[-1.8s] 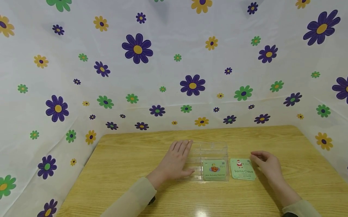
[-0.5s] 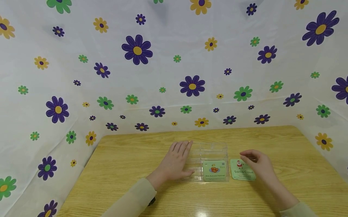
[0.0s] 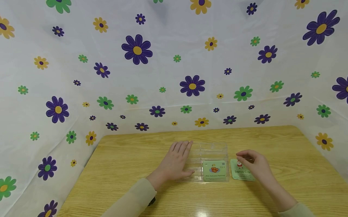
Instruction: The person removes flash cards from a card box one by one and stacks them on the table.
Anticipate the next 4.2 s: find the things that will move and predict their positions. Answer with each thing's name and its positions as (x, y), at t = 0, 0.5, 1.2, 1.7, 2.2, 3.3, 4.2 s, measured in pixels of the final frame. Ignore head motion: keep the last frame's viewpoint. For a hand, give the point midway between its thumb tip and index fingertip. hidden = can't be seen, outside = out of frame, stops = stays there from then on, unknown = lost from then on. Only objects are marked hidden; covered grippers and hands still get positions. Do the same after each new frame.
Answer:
right hand: (227, 154) (225, 155) (221, 157) (220, 158) (218, 159) stops

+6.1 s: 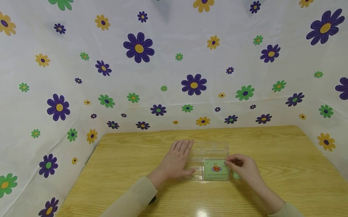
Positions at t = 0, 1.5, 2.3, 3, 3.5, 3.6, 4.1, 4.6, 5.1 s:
green Mid-Autumn Festival flash card: (216, 169) (219, 166) (221, 162) (227, 160) (232, 159) (233, 159) (238, 158) (241, 157) (244, 160)
right hand: (217, 158) (220, 154) (223, 151) (228, 149) (233, 148) (234, 147) (239, 146) (242, 146) (243, 149)

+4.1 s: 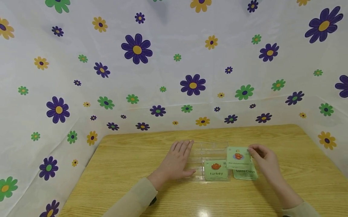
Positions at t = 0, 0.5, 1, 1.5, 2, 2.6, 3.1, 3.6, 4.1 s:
green Mid-Autumn Festival flash card: (238, 158) (242, 157) (244, 160) (244, 164) (244, 166) (245, 167) stops
right hand: (238, 146) (242, 146) (243, 149) (243, 151) stops

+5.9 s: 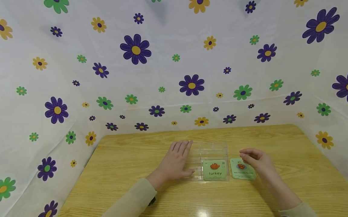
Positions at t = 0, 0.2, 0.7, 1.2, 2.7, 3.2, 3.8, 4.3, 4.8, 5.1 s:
right hand: (230, 150) (228, 151) (224, 153) (221, 155) (217, 157) stops

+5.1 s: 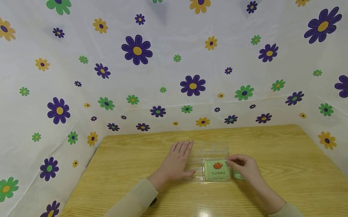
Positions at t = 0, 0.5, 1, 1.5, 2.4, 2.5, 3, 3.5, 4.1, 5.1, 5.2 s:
green turkey flash card: (218, 170) (219, 169) (218, 167) (219, 165) (223, 162) (224, 162) (227, 162) (231, 162) (236, 162) (243, 162) (243, 162)
right hand: (218, 158) (218, 156) (219, 155) (220, 153) (224, 151) (224, 151) (227, 150) (231, 150) (236, 149) (242, 150) (242, 150)

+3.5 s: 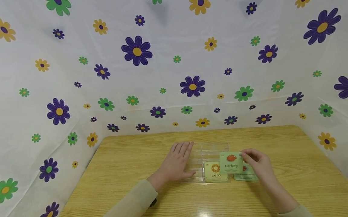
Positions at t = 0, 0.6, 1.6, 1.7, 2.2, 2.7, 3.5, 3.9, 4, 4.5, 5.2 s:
green turkey flash card: (231, 163) (236, 162) (243, 163) (243, 163) (244, 163) (244, 164) (243, 167) stops
right hand: (231, 150) (236, 150) (242, 151) stops

